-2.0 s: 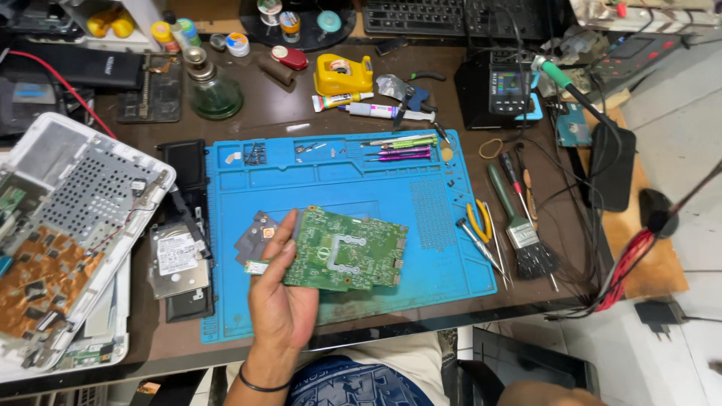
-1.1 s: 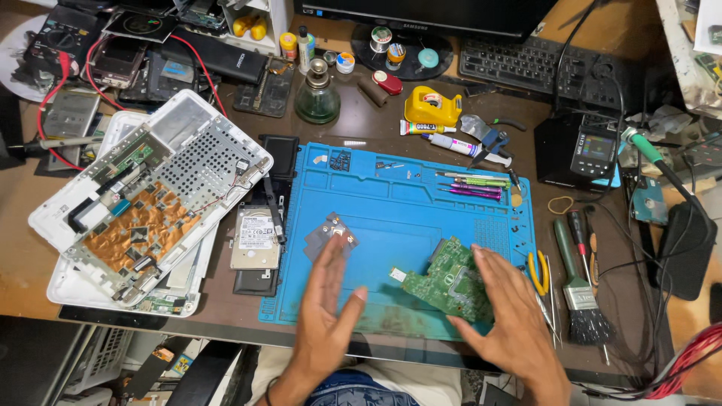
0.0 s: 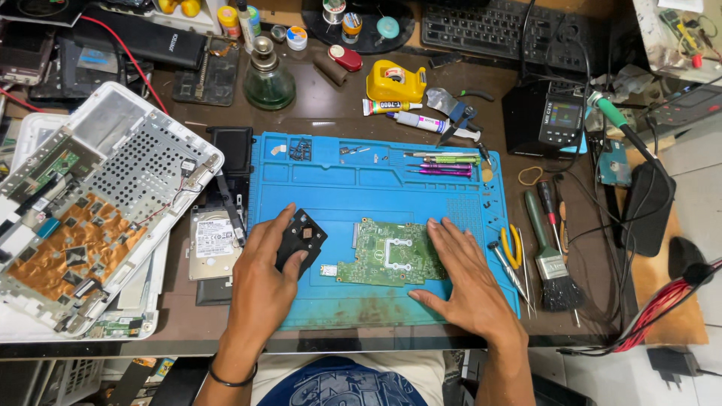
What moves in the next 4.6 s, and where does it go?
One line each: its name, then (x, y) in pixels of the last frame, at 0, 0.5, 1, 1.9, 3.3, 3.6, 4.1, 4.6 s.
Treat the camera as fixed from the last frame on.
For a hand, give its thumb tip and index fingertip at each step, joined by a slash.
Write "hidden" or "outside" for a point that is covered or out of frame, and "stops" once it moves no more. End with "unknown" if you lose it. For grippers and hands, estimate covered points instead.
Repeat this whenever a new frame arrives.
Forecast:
green laptop motherboard: (393, 254) (395, 252) (379, 251) (370, 251) (380, 262) (380, 262) (379, 261) (386, 260)
copper and black heatsink plate: (300, 240) (311, 251) (335, 250) (289, 238) (359, 276) (371, 294) (318, 275) (246, 273)
left hand: (301, 261)/(294, 213) (306, 266)/(287, 223) (329, 263)/(315, 223) (283, 257)/(258, 224) (341, 290)/(345, 281) (358, 329)/(378, 311) (306, 294)/(295, 287) (232, 299)/(203, 293)
right hand: (413, 298)/(430, 229) (414, 294)/(425, 224) (405, 278)/(411, 227) (405, 281)/(398, 221) (415, 310)/(418, 290) (404, 323)/(403, 317) (379, 308)/(390, 265) (334, 290)/(302, 259)

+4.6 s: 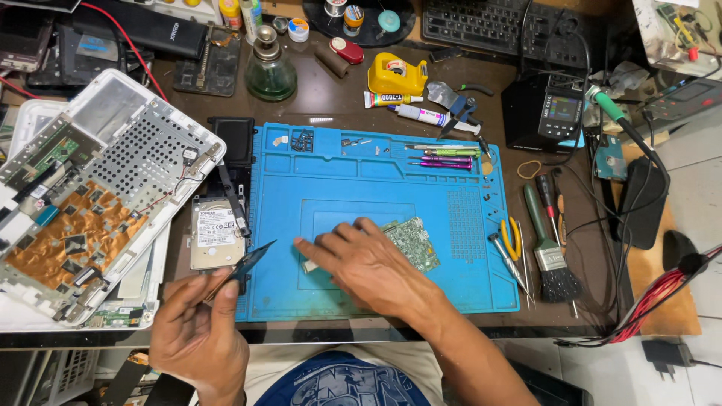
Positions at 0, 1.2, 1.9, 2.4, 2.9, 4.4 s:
green laptop motherboard: (389, 250) (355, 239) (363, 244) (365, 242) (372, 244) (372, 244)
copper and black heatsink plate: (248, 263) (225, 275) (271, 279) (318, 252) (346, 261) (399, 208)
left hand: (234, 289)/(205, 283) (215, 302)/(185, 295) (257, 301)/(272, 304) (320, 279)/(324, 283) (340, 291)/(350, 291) (301, 268)/(295, 236)
right hand: (335, 282)/(304, 250) (394, 238)/(402, 198) (362, 210)/(346, 193) (394, 271)/(392, 239) (373, 303)/(371, 237) (428, 242)/(419, 201)

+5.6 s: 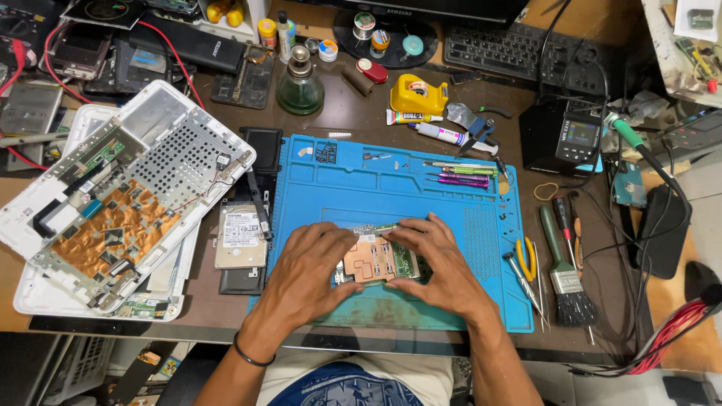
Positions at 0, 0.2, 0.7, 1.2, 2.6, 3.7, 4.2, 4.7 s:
silver precision screwdriver: (521, 282) (521, 282) (521, 282) (521, 282) (547, 267) (440, 244) (419, 232) (446, 227)
left hand: (359, 292)/(358, 247) (359, 300)/(354, 245) (371, 292)/(362, 249) (370, 293)/(365, 251) (378, 288)/(369, 243) (361, 292)/(370, 243) (362, 287)/(368, 246) (361, 278)/(367, 244)
right hand: (386, 290)/(392, 239) (381, 293)/(386, 239) (390, 289)/(393, 235) (393, 285)/(392, 234) (530, 290)/(542, 281) (427, 257)/(442, 242) (415, 252)/(428, 213) (433, 247)/(434, 215)

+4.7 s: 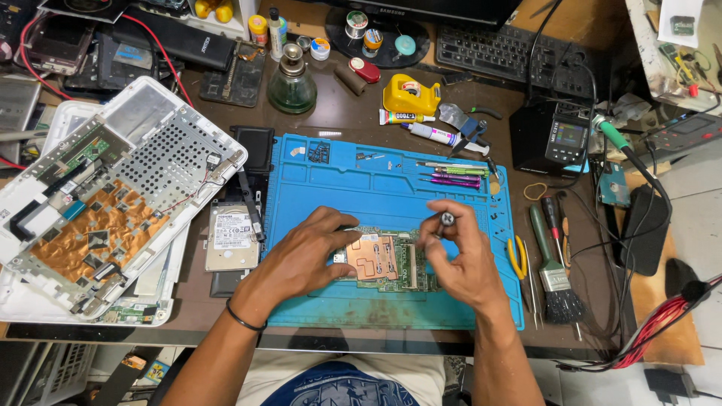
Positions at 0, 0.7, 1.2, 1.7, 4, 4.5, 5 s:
silver precision screwdriver: (440, 227) (414, 257) (415, 260) (415, 260) hidden hidden hidden
left hand: (355, 279)/(361, 244) (354, 278)/(363, 243) (355, 276)/(364, 244) (354, 276)/(364, 244) outside (359, 258)/(361, 237) (363, 276)/(365, 257)
right hand: (427, 247)/(429, 216) (397, 291)/(391, 243) (397, 291)/(391, 245) (399, 287)/(393, 243) (395, 249)/(418, 244) (395, 253)/(397, 244) (384, 258)/(382, 241)

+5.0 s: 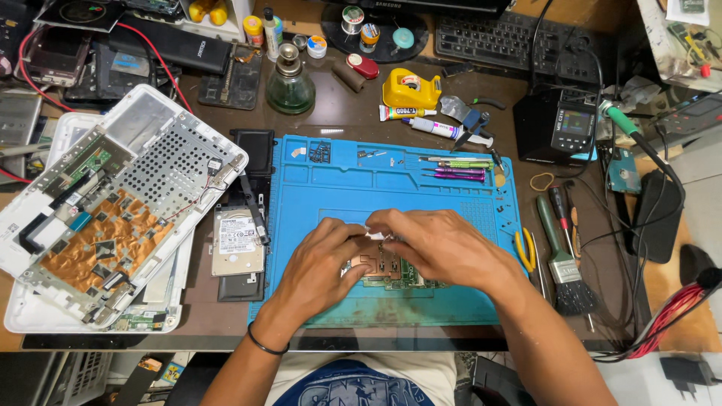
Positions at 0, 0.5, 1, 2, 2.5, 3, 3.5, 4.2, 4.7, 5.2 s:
silver precision screwdriver: hidden hidden (422, 257) hidden hidden (422, 256) (420, 267) (429, 236) (420, 240) (410, 233)
left hand: (366, 274)/(367, 255) (368, 277)/(369, 255) (366, 277)/(369, 253) (419, 294)/(409, 267) (411, 273)/(421, 268) (413, 273)/(416, 269) (412, 283)/(406, 276) (381, 218)/(382, 230) (387, 245)/(400, 227) (420, 248)/(419, 241)
right hand: (386, 256)/(383, 240) (392, 253)/(378, 227) (418, 271)/(411, 245) (404, 273)/(439, 272) (421, 271)/(410, 265) (418, 274)/(417, 253) (409, 275)/(411, 270) (428, 237)/(434, 238) (417, 248)/(426, 243) (409, 244)/(438, 234)

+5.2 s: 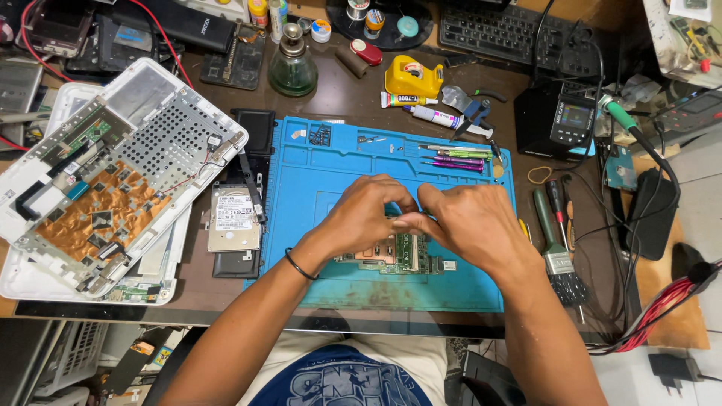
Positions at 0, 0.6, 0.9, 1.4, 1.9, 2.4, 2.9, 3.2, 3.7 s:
left hand: (416, 232)/(415, 225) (414, 228)/(415, 225) (416, 242)/(423, 220) (412, 242)/(408, 231) (402, 255)/(392, 250) (401, 254)/(392, 249) (400, 258)/(402, 248) (402, 275)/(405, 247) (401, 273)/(407, 252)
right hand: (404, 226)/(434, 217) (410, 227)/(423, 222) (409, 223)/(429, 222) (403, 237)/(412, 228) (389, 253)/(400, 246) (386, 251)/(397, 244) (397, 255)/(414, 250) (391, 248)/(416, 251) (395, 255)/(413, 254)

